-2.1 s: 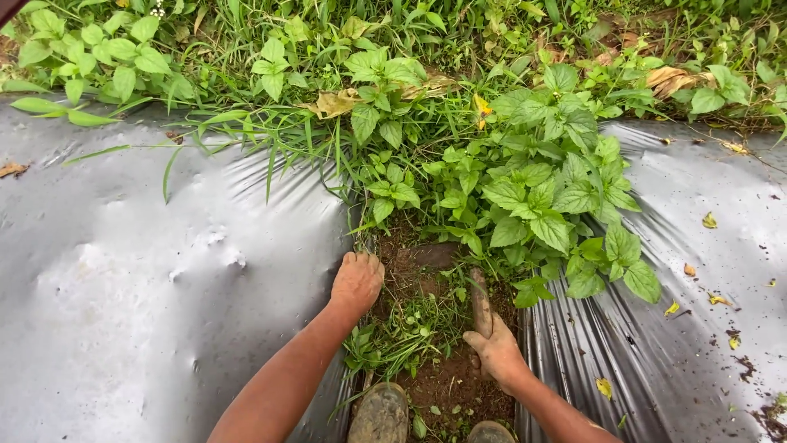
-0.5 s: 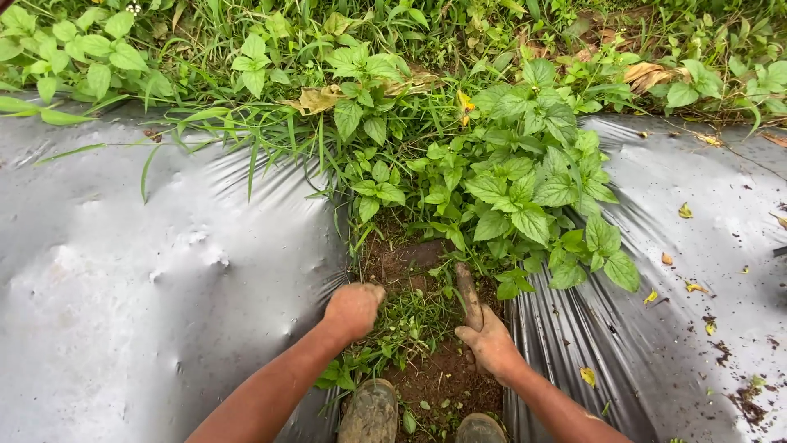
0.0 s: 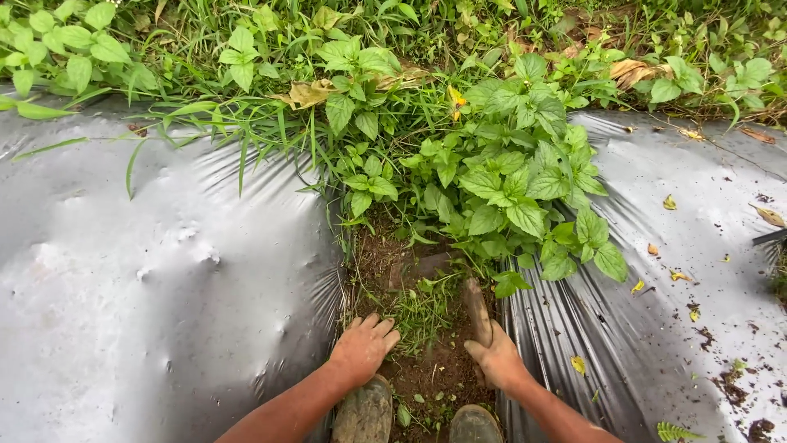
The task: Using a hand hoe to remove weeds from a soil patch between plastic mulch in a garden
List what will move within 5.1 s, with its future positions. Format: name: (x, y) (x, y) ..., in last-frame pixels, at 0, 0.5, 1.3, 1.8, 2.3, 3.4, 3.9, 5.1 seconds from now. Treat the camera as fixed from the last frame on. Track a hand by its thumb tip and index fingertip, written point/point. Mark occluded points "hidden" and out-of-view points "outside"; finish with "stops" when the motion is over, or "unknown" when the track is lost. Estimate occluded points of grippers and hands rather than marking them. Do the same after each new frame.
hand hoe with wooden handle: (471, 288) (489, 289) (495, 269) (501, 262) (495, 282) (470, 333) (506, 264) (499, 290)
bunch of uprooted green weeds: (412, 320) (410, 319) (410, 319) (410, 319) (410, 319) (422, 331) (410, 339) (410, 339)
left hand: (378, 347)/(395, 337) (371, 363)/(398, 347) (369, 356)/(392, 350) (367, 357)/(391, 352) (364, 354)/(387, 352) (396, 353)/(442, 338) (386, 359)/(406, 356) (375, 363)/(392, 361)
right hand: (468, 345)/(477, 330) (476, 338)/(482, 333) (478, 316)/(480, 310) (480, 310)/(486, 300) (476, 337)/(499, 291) (464, 390)/(473, 367) (482, 314)/(518, 270) (483, 349)/(499, 319)

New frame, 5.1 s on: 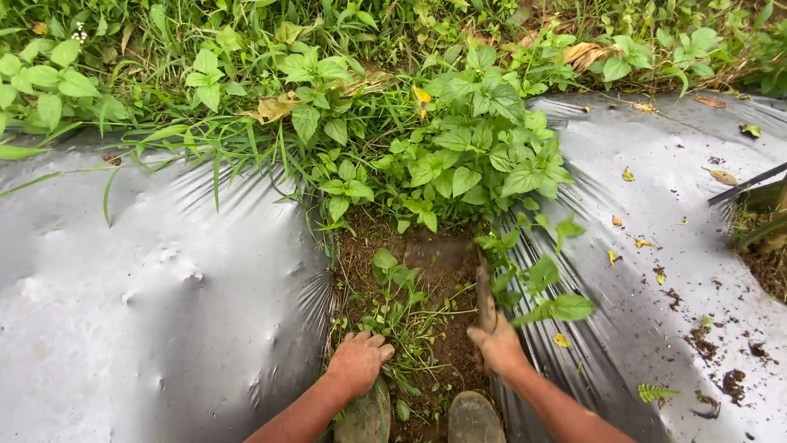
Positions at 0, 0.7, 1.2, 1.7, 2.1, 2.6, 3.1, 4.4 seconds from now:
hand hoe with wooden handle: (482, 278) (488, 294) (485, 298) (487, 281) (478, 290) (439, 290) (448, 258) (437, 232)
right hand: (471, 336)/(485, 306) (471, 346)/(486, 325) (474, 356)/(488, 324) (470, 333)/(474, 328) (460, 346)/(465, 334) (430, 345)/(437, 332) (435, 305)/(442, 300) (431, 280)/(438, 272)

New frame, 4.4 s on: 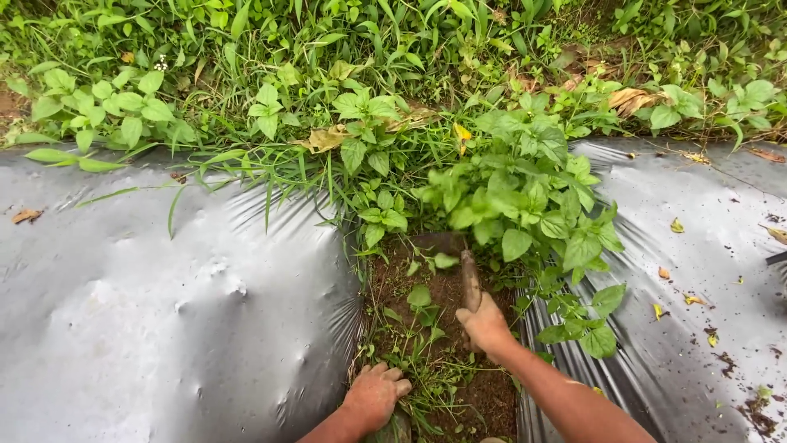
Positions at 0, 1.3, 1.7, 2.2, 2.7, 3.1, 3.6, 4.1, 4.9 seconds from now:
hand hoe with wooden handle: (467, 266) (487, 260) (477, 268) (480, 272) (452, 308) (462, 294) (450, 325) (451, 342) (488, 309)
bunch of uprooted green weeds: (421, 367) (421, 367) (421, 367) (421, 367) (421, 367) (421, 367) (421, 367) (421, 367) (412, 403)
left hand: (392, 392)/(407, 393) (393, 392)/(406, 395) (391, 393)/(406, 396) (388, 395)/(407, 392) (391, 398)/(409, 393) (393, 399)/(408, 392) (387, 398)/(402, 397) (387, 398)/(404, 396) (386, 403)/(419, 375)
right hand: (460, 315)/(467, 307) (465, 299)/(474, 290) (460, 319)/(465, 309) (459, 322)/(466, 311) (451, 370)/(454, 346) (443, 349)/(446, 330) (453, 386)/(452, 340) (468, 407)/(457, 360) (476, 369)/(479, 354)

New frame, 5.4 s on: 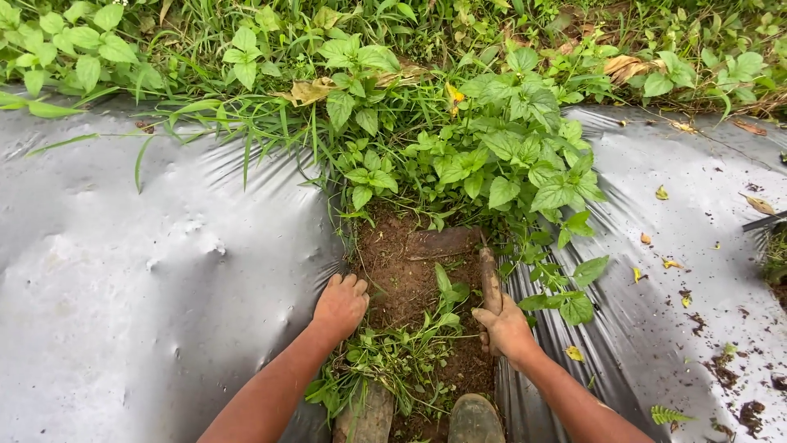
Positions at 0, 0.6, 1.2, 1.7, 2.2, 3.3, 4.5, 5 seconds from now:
hand hoe with wooden handle: (486, 261) (436, 218) (432, 264) (432, 264) (432, 264) (429, 255) (417, 273) (417, 272)
bunch of uprooted green weeds: (396, 354) (420, 352) (409, 354) (409, 354) (412, 364) (428, 353) (467, 349) (439, 354)
left hand: (360, 308)/(359, 305) (421, 385)/(412, 332) (391, 365)/(397, 334) (382, 349)/(382, 326) (391, 349)/(390, 333) (416, 347)/(408, 334) (393, 356)/(392, 338) (386, 368)/(387, 368)
right hand: (476, 311)/(482, 306) (431, 267)/(434, 253) (456, 345)/(461, 309) (449, 319)/(442, 272) (402, 397)/(406, 342) (440, 327)/(425, 293) (488, 335)/(447, 284) outside/(400, 383)

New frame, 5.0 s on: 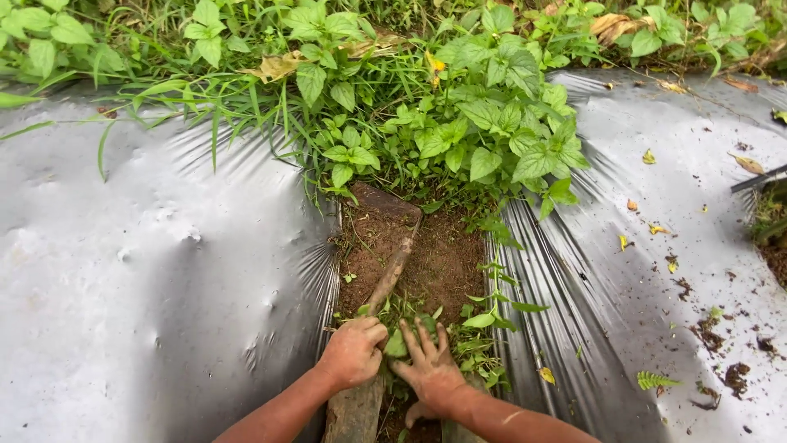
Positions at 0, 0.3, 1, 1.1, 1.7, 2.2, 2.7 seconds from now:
bunch of uprooted green weeds: (424, 332) (433, 308) (426, 334) (420, 333) (446, 313) (425, 287) (385, 324)
left hand: (377, 350)/(378, 349) (405, 342)/(409, 312) (400, 394)/(399, 371) (400, 395)/(399, 371) (400, 397)/(403, 370) (400, 399)/(402, 377) (400, 407)/(398, 390)
right hand: (403, 428)/(391, 363) (446, 320)/(406, 310) (453, 367)/(414, 359) (452, 337)/(422, 346) (457, 359)/(436, 319) (474, 293)/(454, 299) (441, 347)/(380, 338)

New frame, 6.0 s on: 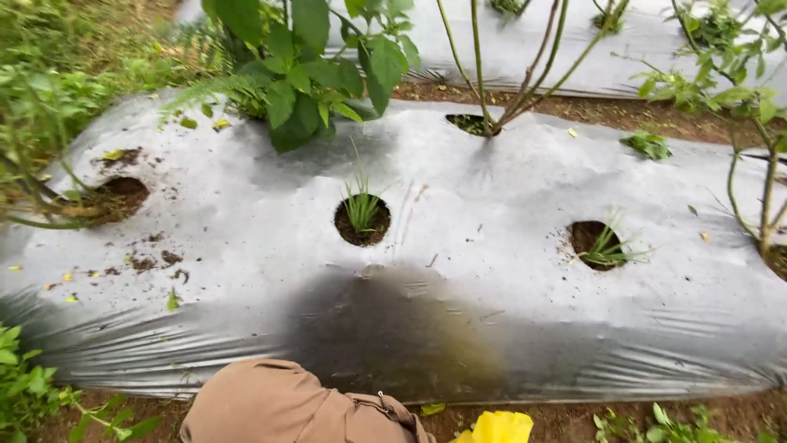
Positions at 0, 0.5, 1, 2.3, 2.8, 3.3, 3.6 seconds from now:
hand hoe with wooden handle: outside outside outside outside (62, 413) (92, 421) (87, 433)

